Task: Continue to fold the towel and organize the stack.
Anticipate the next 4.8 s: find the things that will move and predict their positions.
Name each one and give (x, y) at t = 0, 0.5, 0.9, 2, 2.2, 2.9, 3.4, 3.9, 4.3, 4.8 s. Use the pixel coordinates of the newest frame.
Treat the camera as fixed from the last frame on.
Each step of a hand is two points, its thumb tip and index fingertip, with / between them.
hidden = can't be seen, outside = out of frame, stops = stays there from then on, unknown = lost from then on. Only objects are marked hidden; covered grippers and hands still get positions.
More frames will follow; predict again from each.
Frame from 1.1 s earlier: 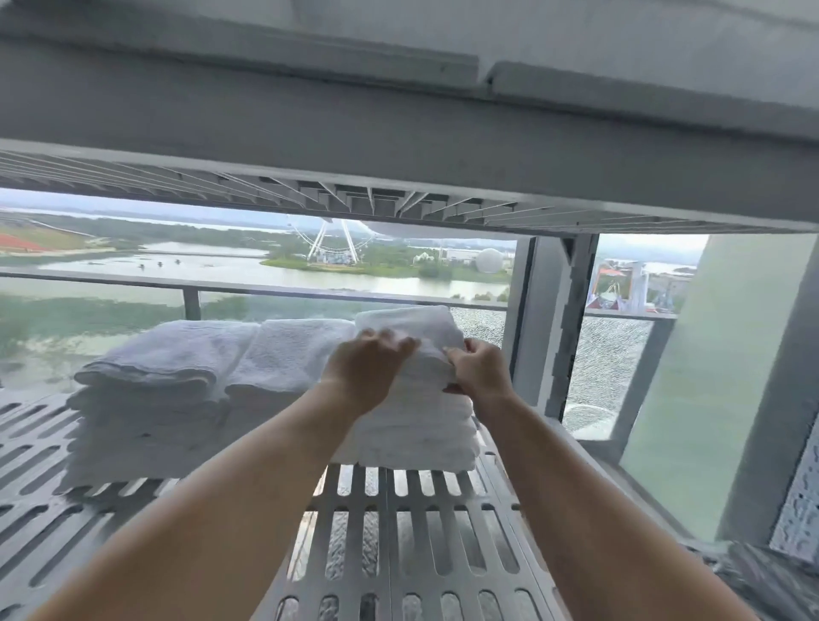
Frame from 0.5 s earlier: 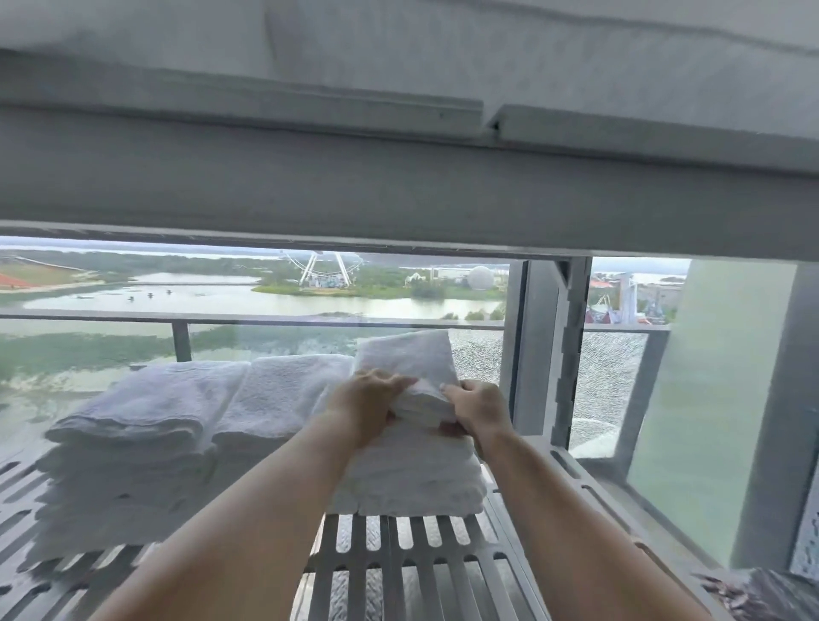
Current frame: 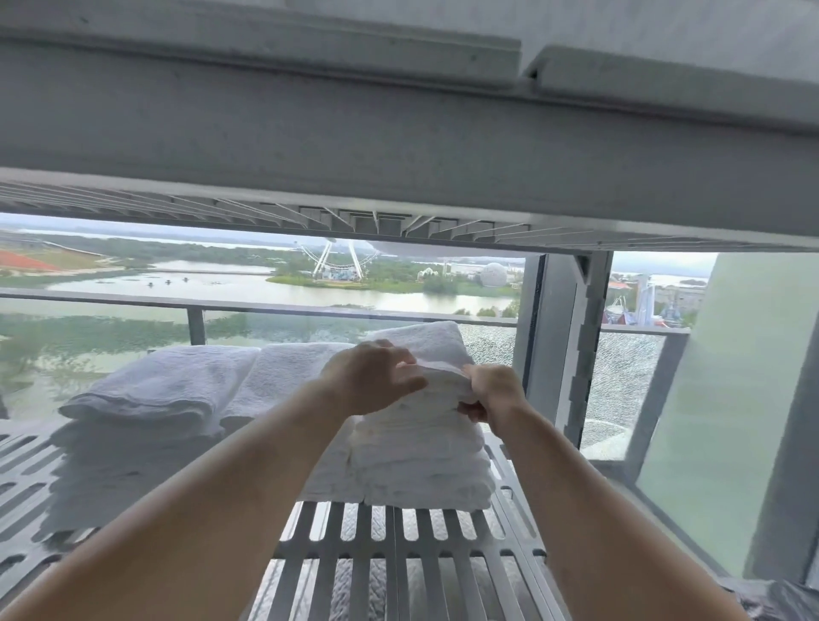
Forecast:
left hand: (422, 379)/(412, 358) (415, 388)/(394, 369) (424, 382)/(422, 362) (395, 342)/(396, 352) (354, 350)/(351, 364) (290, 401)/(298, 392) (220, 365)/(231, 370) (145, 393)/(161, 378) (152, 389)/(176, 379) (150, 392)/(175, 380)
right hand: (466, 373)/(458, 385) (457, 373)/(463, 377) (443, 383)/(437, 367) (454, 375)/(470, 365) (383, 394)/(391, 362) (275, 477)/(302, 404) (254, 468)/(293, 409) (85, 501)/(120, 398) (100, 477)/(156, 397) (96, 477)/(165, 398)

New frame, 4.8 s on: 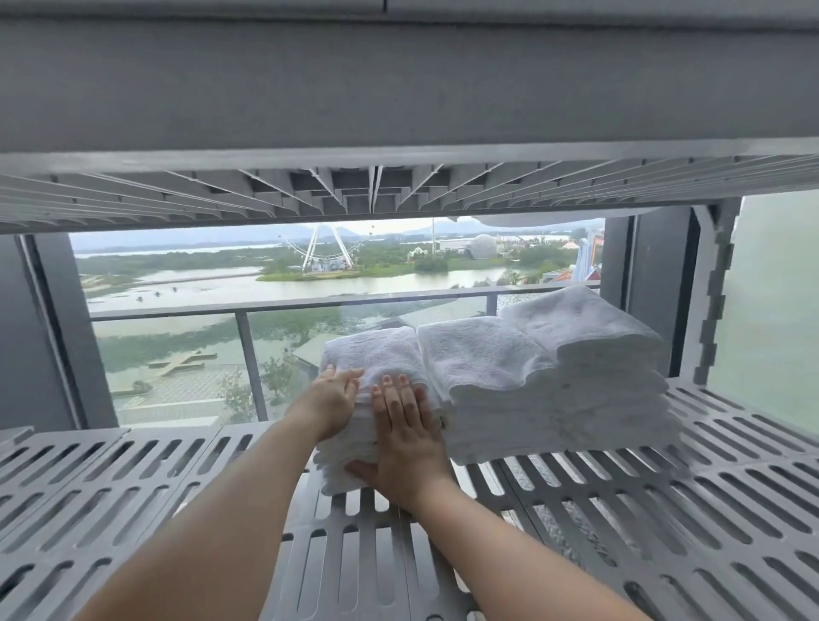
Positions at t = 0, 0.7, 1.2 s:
left hand: (356, 379)/(362, 367) (499, 344)/(495, 344) (569, 352)/(562, 335)
right hand: (347, 458)/(381, 381) (523, 406)/(539, 350) (580, 393)/(601, 346)

